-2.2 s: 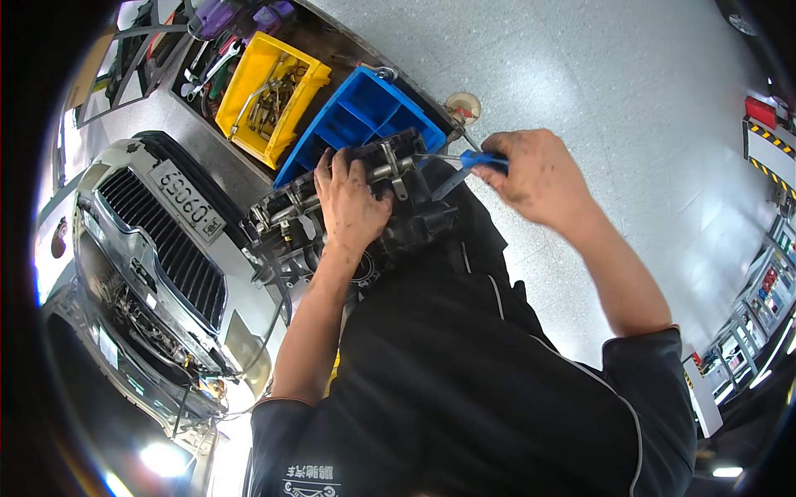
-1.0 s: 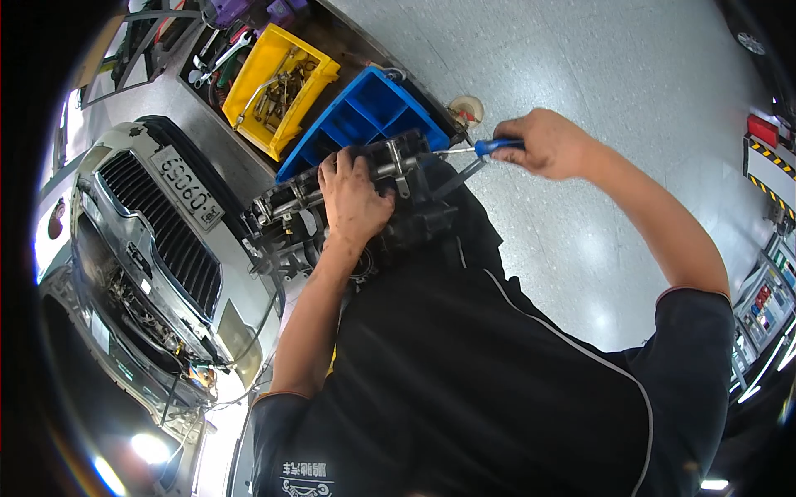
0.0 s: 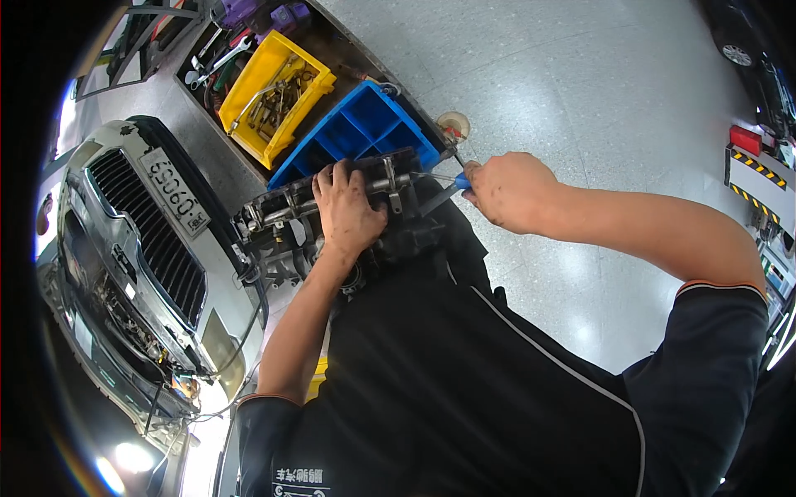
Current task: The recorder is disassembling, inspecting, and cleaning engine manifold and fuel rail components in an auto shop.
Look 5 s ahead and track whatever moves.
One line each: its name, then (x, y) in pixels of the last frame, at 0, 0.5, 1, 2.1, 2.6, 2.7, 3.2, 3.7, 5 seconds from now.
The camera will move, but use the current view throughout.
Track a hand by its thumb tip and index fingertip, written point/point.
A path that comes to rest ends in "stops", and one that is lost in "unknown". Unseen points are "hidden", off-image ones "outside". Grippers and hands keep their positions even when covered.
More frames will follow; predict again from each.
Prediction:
blue-handled pry tool: (459, 180) (472, 167) (472, 170) (484, 149) (482, 149) (489, 164) (498, 118) (440, 128) (455, 296)
black plastic intake manifold: (358, 232) (357, 233) (350, 236) (350, 232) (351, 229) (349, 234) (339, 215) (323, 224) (332, 223)
metal fuel rail: (326, 203) (325, 201) (328, 199) (318, 196) (321, 196) (321, 199) (289, 145) (289, 145) (304, 147)
left hand: (379, 202)/(359, 178) (374, 204)/(357, 176) (381, 203)/(359, 174) (366, 242)/(315, 215) (362, 251)/(311, 218) (358, 259)/(306, 221) (363, 249)/(310, 212) (299, 255)/(280, 243) (289, 153)/(276, 119)
right hand: (467, 198)/(486, 186) (481, 180)/(501, 170) (480, 185)/(499, 173) (490, 159)/(508, 150) (489, 160)/(504, 150) (493, 171)/(501, 158) (483, 142)/(510, 140) (419, 144)/(439, 122) (443, 295)/(442, 300)

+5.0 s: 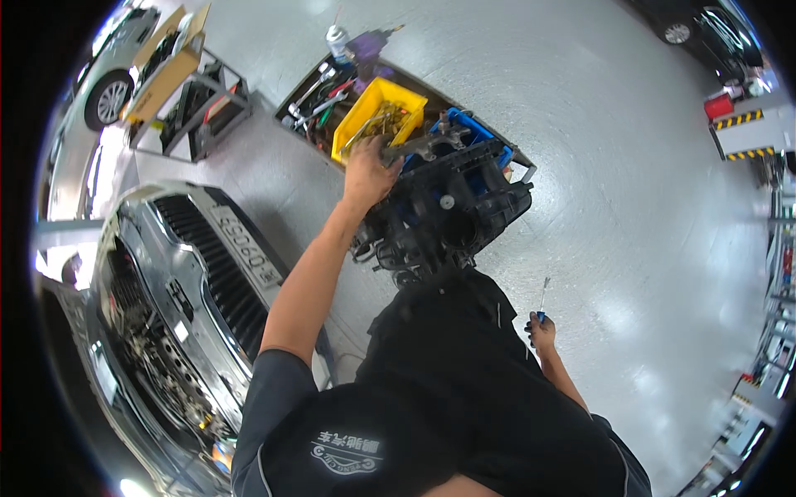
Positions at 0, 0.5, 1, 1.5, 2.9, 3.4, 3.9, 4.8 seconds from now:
blue-handled pry tool: (541, 311) (517, 289) (505, 258) (520, 267) hidden hidden hidden hidden
metal fuel rail: (420, 145) (419, 147) (423, 139) (379, 99) (182, 156) (164, 119) (161, 92) (195, 100)
blue and white spray can: (338, 45) (338, 45) (338, 45) (338, 45) (338, 45) (363, 55) (316, 45) (318, 304)
left hand: (401, 161)/(386, 138) (391, 163)/(389, 151) (406, 155)/(397, 140) (365, 124)/(370, 111) (200, 191)/(192, 185) (182, 149)/(176, 139) (163, 83)/(180, 79) (201, 88)/(229, 74)
right hand: (531, 312)/(530, 321) (508, 290)/(503, 297) (480, 258)/(484, 265) (500, 265)/(503, 268) (352, 130)/(361, 117) (356, 58)/(389, 41) (321, 55)/(360, 41) (327, 313)/(369, 329)

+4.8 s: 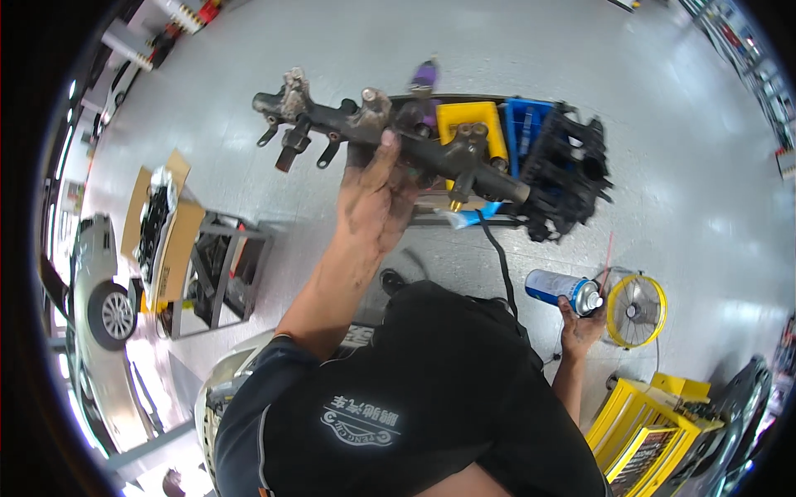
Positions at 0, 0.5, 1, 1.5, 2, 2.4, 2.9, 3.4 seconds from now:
metal fuel rail: (391, 139) (651, 163) (696, 192) (718, 196) (717, 177) (693, 128) (664, 88) (646, 89)
blue and white spray can: (562, 291) (638, 323) (723, 268) (750, 253) (748, 232) (731, 176) (716, 179) (706, 207)
left hand: (389, 125)/(394, 112) (661, 169)/(649, 136) (686, 205)/(693, 177) (703, 208)/(702, 191) (709, 196)/(705, 175) (700, 155)/(690, 127) (666, 84)/(658, 82) (647, 86)/(640, 84)
right hand: (561, 300)/(593, 284) (624, 331)/(647, 326) (718, 288)/(721, 277) (735, 267)/(736, 251) (740, 241)/(734, 223) (728, 189)/(720, 178) (713, 185)/(720, 195) (708, 213)/(712, 223)

